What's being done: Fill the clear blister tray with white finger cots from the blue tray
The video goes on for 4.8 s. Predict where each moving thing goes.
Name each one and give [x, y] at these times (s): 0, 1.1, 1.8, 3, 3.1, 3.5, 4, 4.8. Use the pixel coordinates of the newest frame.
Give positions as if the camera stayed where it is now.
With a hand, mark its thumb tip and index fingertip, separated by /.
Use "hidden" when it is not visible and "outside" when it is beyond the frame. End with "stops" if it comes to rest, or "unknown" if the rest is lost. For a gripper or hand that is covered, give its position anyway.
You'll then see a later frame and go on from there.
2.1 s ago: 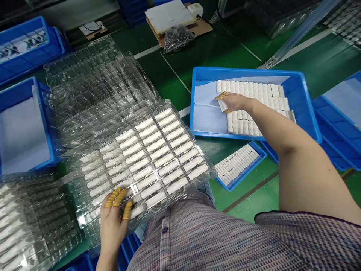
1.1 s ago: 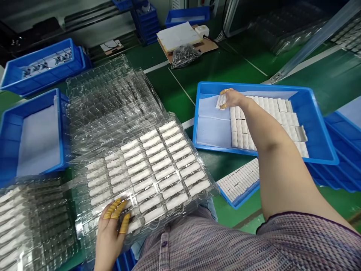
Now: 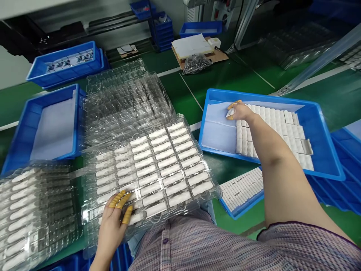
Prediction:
bunch of white curved pieces: [231, 113] [129, 187] [120, 189] [118, 184] [120, 188] [121, 193] [120, 200] [120, 198]
left hand: [130, 207]/[129, 194] [132, 185]/[139, 172] [118, 194]/[129, 178] [104, 192]/[116, 181] [106, 192]/[123, 183] [131, 201]/[135, 184] [131, 195]/[131, 189] [132, 194]/[130, 185]
right hand: [224, 117]/[227, 111] [139, 206]/[109, 183] [134, 200]/[114, 177] [125, 202]/[122, 166] [130, 208]/[115, 171] [131, 209]/[103, 185] [112, 217]/[105, 201] [112, 210]/[102, 200]

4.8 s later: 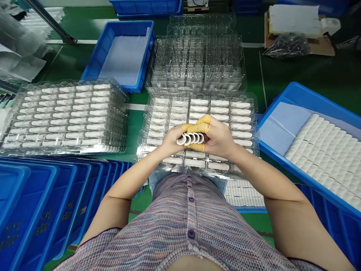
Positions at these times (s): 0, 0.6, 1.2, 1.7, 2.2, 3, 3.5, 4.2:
bunch of white curved pieces: [190, 139] [190, 138] [192, 139] [194, 140] [193, 140] [165, 125] [161, 126] [157, 127]
white curved piece: hidden hidden hidden hidden hidden [182, 122] [177, 124] [173, 128]
left hand: [195, 141]/[194, 134] [195, 141]/[189, 139] [190, 157]/[191, 115] [199, 152]/[197, 119] [175, 139]/[182, 110] [181, 127]/[177, 118] [175, 122]/[171, 119] [170, 123]/[168, 115]

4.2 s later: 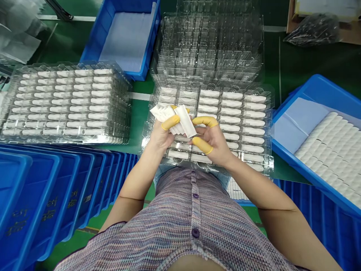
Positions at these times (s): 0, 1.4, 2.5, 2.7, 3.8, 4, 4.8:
bunch of white curved pieces: [166, 119] [154, 122] [158, 122] [155, 121] [154, 116] [163, 120] [161, 118]
white curved piece: [186, 121] [174, 144] stops
white curved piece: hidden hidden [173, 123] [171, 126] [176, 137] stops
left hand: [183, 116]/[178, 106] [162, 118]/[158, 116] [174, 120]/[170, 115] [170, 119]/[166, 114] [159, 111]/[160, 112] [169, 119]/[171, 118] [182, 117]/[173, 121]
right hand: [192, 137]/[191, 124] [182, 132]/[181, 131] [179, 131]/[189, 129] [183, 127]/[185, 130] [181, 148]/[183, 149] [183, 135]/[181, 135] [186, 133]/[189, 136]

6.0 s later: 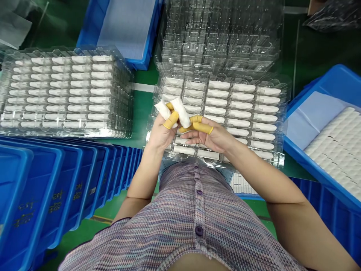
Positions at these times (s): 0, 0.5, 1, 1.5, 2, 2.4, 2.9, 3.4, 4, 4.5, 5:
bunch of white curved pieces: [171, 112] [172, 111] [168, 113] [167, 113] [179, 114] [183, 113] [187, 115] [195, 100] hidden hidden hidden
white curved piece: hidden [188, 116] [189, 112] [192, 113] hidden hidden hidden [191, 108] hidden hidden hidden
left hand: [180, 111]/[178, 108] [186, 111]/[189, 108] [168, 100]/[176, 101] [163, 102]/[164, 106] [175, 110]/[171, 103] [183, 112]/[184, 97] [180, 111]/[182, 95] [186, 124]/[181, 106] [184, 124]/[179, 113] stops
right hand: [188, 126]/[185, 126] [189, 130]/[196, 129] [196, 120]/[199, 117] [198, 119]/[193, 115] [189, 119]/[185, 119] [188, 127]/[193, 124] [194, 119]/[196, 117] [195, 111]/[189, 106] [312, 122]/[303, 108] [305, 154]/[311, 143] [295, 153]/[302, 135]

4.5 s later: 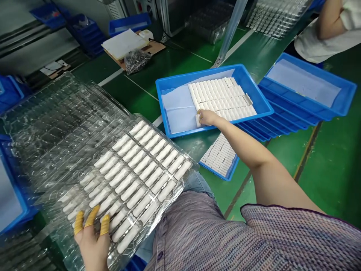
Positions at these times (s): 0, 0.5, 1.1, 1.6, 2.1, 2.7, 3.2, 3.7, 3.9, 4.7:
white curved piece: hidden hidden hidden hidden [194, 99] [192, 102] [189, 106] stops
right hand: [203, 122]/[199, 114] [200, 126]/[191, 115] [200, 120]/[191, 108] [198, 109]/[190, 98] [194, 101]/[189, 89] [192, 109]/[190, 99] [191, 111]/[188, 100] [203, 114]/[197, 106] [209, 114]/[201, 107] [206, 118]/[200, 109]

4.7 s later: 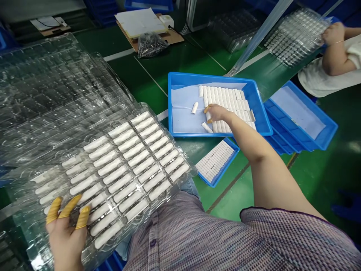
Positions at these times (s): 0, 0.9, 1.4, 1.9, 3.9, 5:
bunch of white curved pieces: [209, 117] [211, 125] [207, 125] [151, 139] [81, 202] [32, 233]
left hand: [90, 204]/[79, 197] [90, 207]/[76, 194] [89, 205]/[79, 196] [66, 204]/[74, 186] outside/[5, 198] [47, 225]/[58, 209]
right hand: [209, 123]/[205, 113] [214, 131]/[205, 124] [209, 132]/[201, 124] [153, 162]/[137, 122] [46, 206]/[58, 204] [71, 216]/[89, 200]

